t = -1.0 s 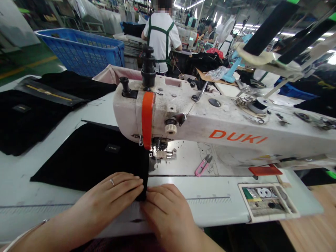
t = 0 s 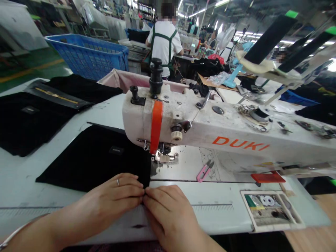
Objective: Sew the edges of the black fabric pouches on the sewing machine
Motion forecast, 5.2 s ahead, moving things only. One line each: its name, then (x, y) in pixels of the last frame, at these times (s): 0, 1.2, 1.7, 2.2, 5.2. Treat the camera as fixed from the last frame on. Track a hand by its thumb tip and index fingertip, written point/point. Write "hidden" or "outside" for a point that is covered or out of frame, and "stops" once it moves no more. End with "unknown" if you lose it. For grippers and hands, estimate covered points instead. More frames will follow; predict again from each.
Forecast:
black fabric zipper pouch: (104, 160) (108, 126) (111, 159) (116, 208) (99, 192)
right hand: (148, 206)/(139, 199) (155, 170)/(150, 165) (163, 166)/(160, 166) (153, 176)/(145, 172) unknown

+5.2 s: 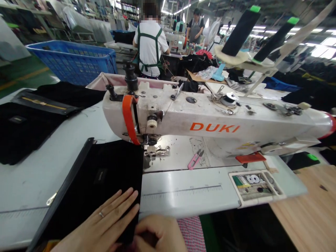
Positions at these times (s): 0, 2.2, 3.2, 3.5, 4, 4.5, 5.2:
black fabric zipper pouch: (97, 189) (108, 163) (109, 126) (110, 126) (109, 127) (103, 149) (92, 195)

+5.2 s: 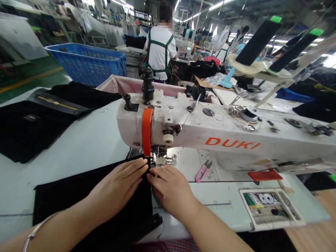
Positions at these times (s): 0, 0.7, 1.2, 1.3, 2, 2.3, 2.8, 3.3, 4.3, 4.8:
black fabric zipper pouch: (94, 204) (95, 192) (96, 188) (96, 189) (98, 171) (100, 175) (98, 178) (100, 176) (104, 156) (108, 138)
left hand: (139, 179)/(148, 168) (122, 184)/(146, 184) (123, 196)/(146, 189) (123, 199)/(150, 187) (139, 180)/(150, 174) (140, 199)/(147, 182) (141, 196)/(148, 183) (140, 197)/(147, 184) (143, 171)/(150, 166) (136, 166)/(141, 165)
right hand: (152, 180)/(146, 178) (150, 225)/(143, 230) (152, 234)/(145, 234) (150, 237)/(146, 236) (151, 200)/(153, 206) (161, 173)/(157, 174) (147, 194)/(148, 187) (175, 166)/(169, 161) (160, 181)/(148, 169) (163, 163)/(165, 170)

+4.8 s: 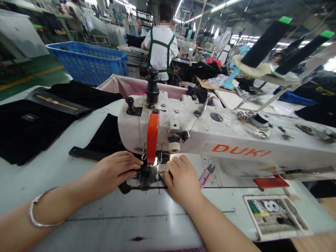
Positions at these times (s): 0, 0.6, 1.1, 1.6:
black fabric zipper pouch: (108, 140) (106, 149) (103, 157) (103, 156)
left hand: (136, 171)/(141, 169) (142, 172)/(145, 168) (144, 173)/(146, 175) (144, 174)/(147, 175)
right hand: (165, 167)/(166, 174) (150, 176)/(149, 172) (155, 174)/(155, 175) (153, 177)/(149, 179)

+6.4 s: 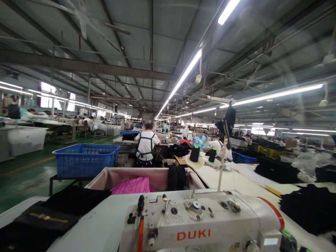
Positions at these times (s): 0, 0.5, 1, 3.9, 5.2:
black fabric zipper pouch: (39, 225) outside outside outside outside

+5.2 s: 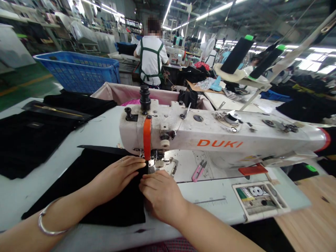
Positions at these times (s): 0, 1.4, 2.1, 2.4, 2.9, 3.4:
left hand: (137, 169)/(146, 163) (116, 195)/(124, 182) (113, 194)/(123, 181) (113, 195)/(123, 182) (113, 195)/(123, 182) (113, 204)/(130, 192)
right hand: (143, 191)/(136, 188) (136, 228)/(148, 219) (147, 208)/(141, 196) (146, 210)/(140, 210) (141, 217)/(137, 220) (145, 221)/(143, 227)

